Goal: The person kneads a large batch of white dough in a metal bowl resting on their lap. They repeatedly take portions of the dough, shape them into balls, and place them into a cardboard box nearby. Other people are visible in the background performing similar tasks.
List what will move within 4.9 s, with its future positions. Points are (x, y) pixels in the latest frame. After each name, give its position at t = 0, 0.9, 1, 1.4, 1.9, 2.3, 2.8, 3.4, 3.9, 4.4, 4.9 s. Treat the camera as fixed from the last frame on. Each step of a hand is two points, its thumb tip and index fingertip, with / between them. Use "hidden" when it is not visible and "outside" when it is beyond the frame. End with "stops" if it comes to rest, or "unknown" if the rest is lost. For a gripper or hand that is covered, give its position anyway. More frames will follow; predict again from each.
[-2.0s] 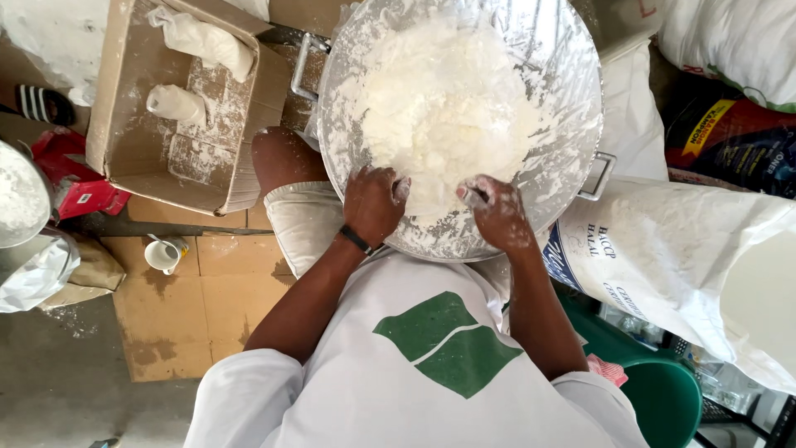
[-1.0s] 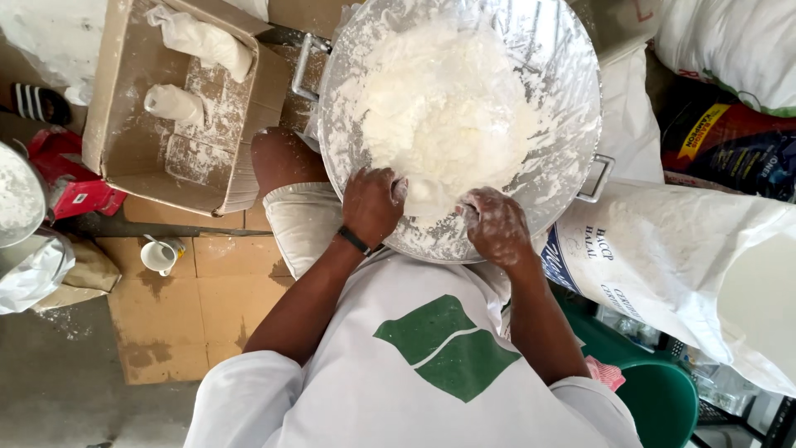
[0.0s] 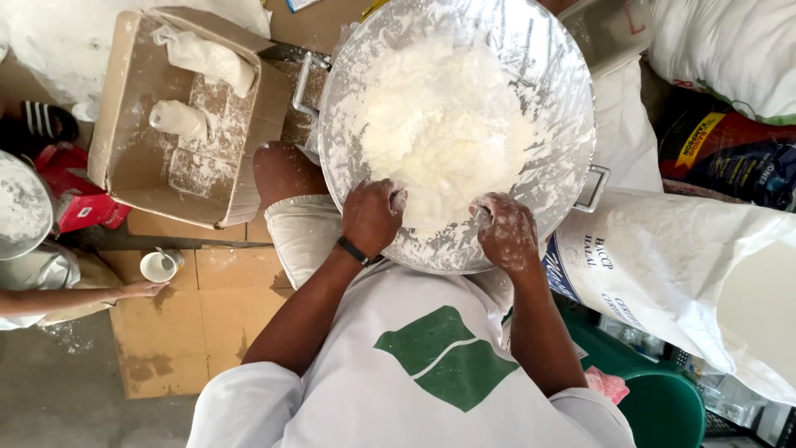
powder-coated metal spoon: (479, 213) (480, 213) (472, 201) (460, 200) (487, 193) (470, 217) (456, 189) (466, 204) (466, 219) (449, 193) (474, 208)
right hand: (472, 206)/(474, 205) (474, 206)/(477, 207) (466, 201)/(469, 203) (458, 204)/(458, 200) (481, 192)/(484, 194) (465, 212)/(463, 208) (460, 199)/(460, 198) (461, 202)/(462, 205) (462, 213)/(461, 211) (450, 197)/(450, 197) (467, 204)/(470, 205)

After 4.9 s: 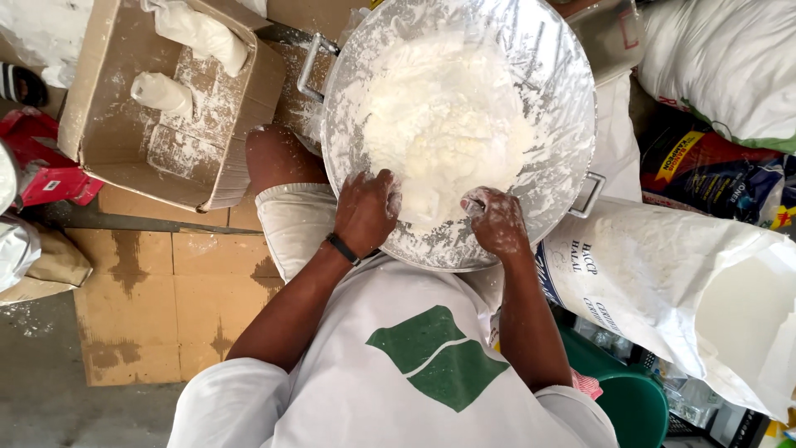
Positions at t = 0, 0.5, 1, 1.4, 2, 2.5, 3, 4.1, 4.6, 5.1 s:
powder-coated metal spoon: (473, 205) (454, 187) (475, 191) (464, 185) (462, 171) (473, 209) (450, 171) (467, 206) (469, 186) (483, 208)
right hand: (466, 201)/(469, 203) (445, 193)/(442, 190) (469, 193)/(470, 194) (452, 187)/(452, 188) (458, 176)/(461, 179) (467, 203)/(465, 204) (445, 175)/(446, 177) (461, 202)/(460, 204) (465, 184)/(466, 190) (476, 200)/(476, 201)

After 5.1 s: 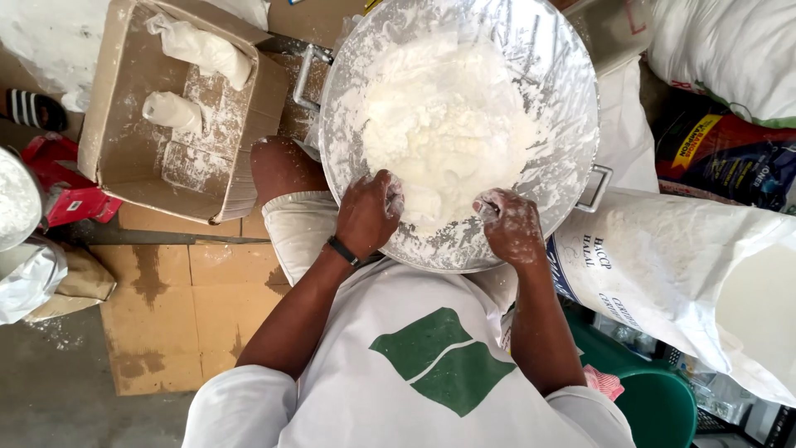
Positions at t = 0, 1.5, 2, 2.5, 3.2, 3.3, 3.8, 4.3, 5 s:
powder-coated metal spoon: (486, 208) (472, 201) (484, 199) (470, 212) (474, 206) (474, 212) (518, 201) (501, 167) (493, 193)
right hand: (479, 200)/(479, 201) (476, 207)/(474, 207) (480, 200)/(480, 202) (466, 207)/(463, 204) (477, 212)/(473, 208) (470, 210)/(467, 208) (513, 197)/(515, 195) (496, 166)/(494, 170) (486, 191)/(488, 195)

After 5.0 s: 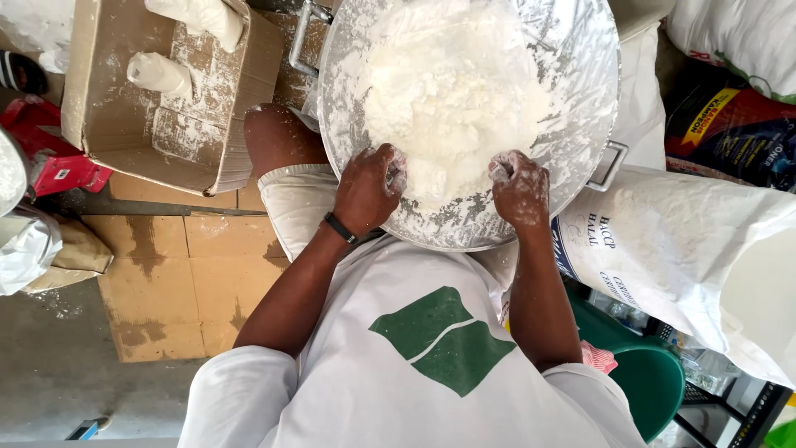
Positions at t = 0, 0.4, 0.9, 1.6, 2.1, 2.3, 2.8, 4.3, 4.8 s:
powder-coated metal spoon: (501, 169) (479, 152) (449, 201) (499, 171) (477, 153) (489, 188) (457, 147) (504, 177) (503, 177)
right hand: (494, 167)/(495, 171) (469, 149)/(467, 155) (448, 198)/(449, 196) (486, 165)/(487, 169) (462, 153)/(460, 155) (477, 179)/(475, 178) (448, 153)/(447, 157) (492, 173)/(496, 172) (492, 174)/(496, 174)

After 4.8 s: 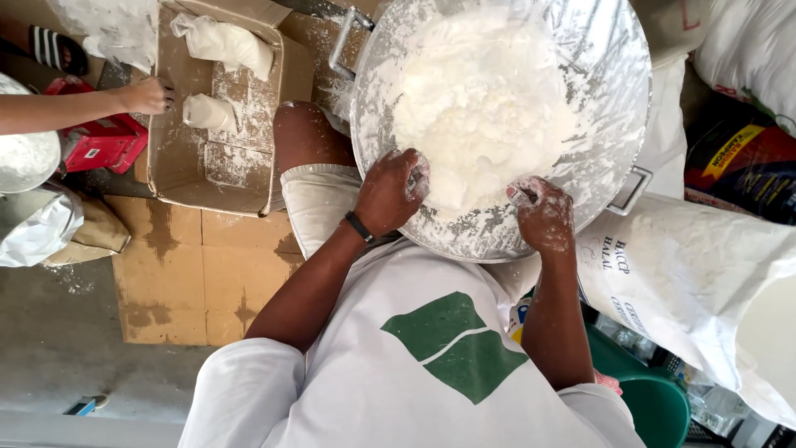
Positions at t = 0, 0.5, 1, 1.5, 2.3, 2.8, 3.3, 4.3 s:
powder-coated metal spoon: (524, 193) (496, 187) (512, 203) (508, 199) (504, 193) (507, 204) (515, 194) (481, 190)
left hand: (425, 182)/(418, 155) (427, 184)/(418, 161) (425, 185)/(418, 162) (425, 186)/(418, 163) (424, 188)/(419, 166) (424, 187)/(418, 164) (425, 188)/(419, 163) (438, 178)/(438, 166)
right hand: (514, 189)/(517, 190) (491, 190)/(491, 193) (504, 194)/(501, 194) (524, 206)/(528, 207) (500, 191)/(500, 194) (498, 196)/(501, 195) (509, 188)/(511, 193) (481, 192)/(481, 194)

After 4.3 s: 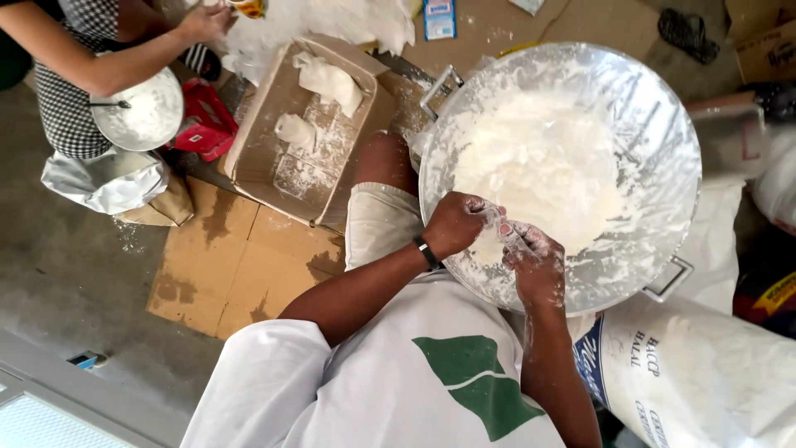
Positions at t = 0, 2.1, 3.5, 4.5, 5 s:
large metal bowl with handles: (558, 178) (549, 162) (560, 175) stops
small plastic bag of white powder: (489, 240) hidden hidden hidden (493, 224)
powder-coated metal spoon: (520, 236) (247, 81) (576, 251) stops
left hand: (483, 216)/(485, 208) (261, 107)/(263, 104) (560, 215)/(555, 210) (539, 181)/(519, 161) (482, 207)/(475, 194)
right hand: (520, 237)/(519, 241) (569, 221)/(567, 215) (565, 240)/(560, 241) (588, 243)/(606, 242) (572, 244)/(571, 250)

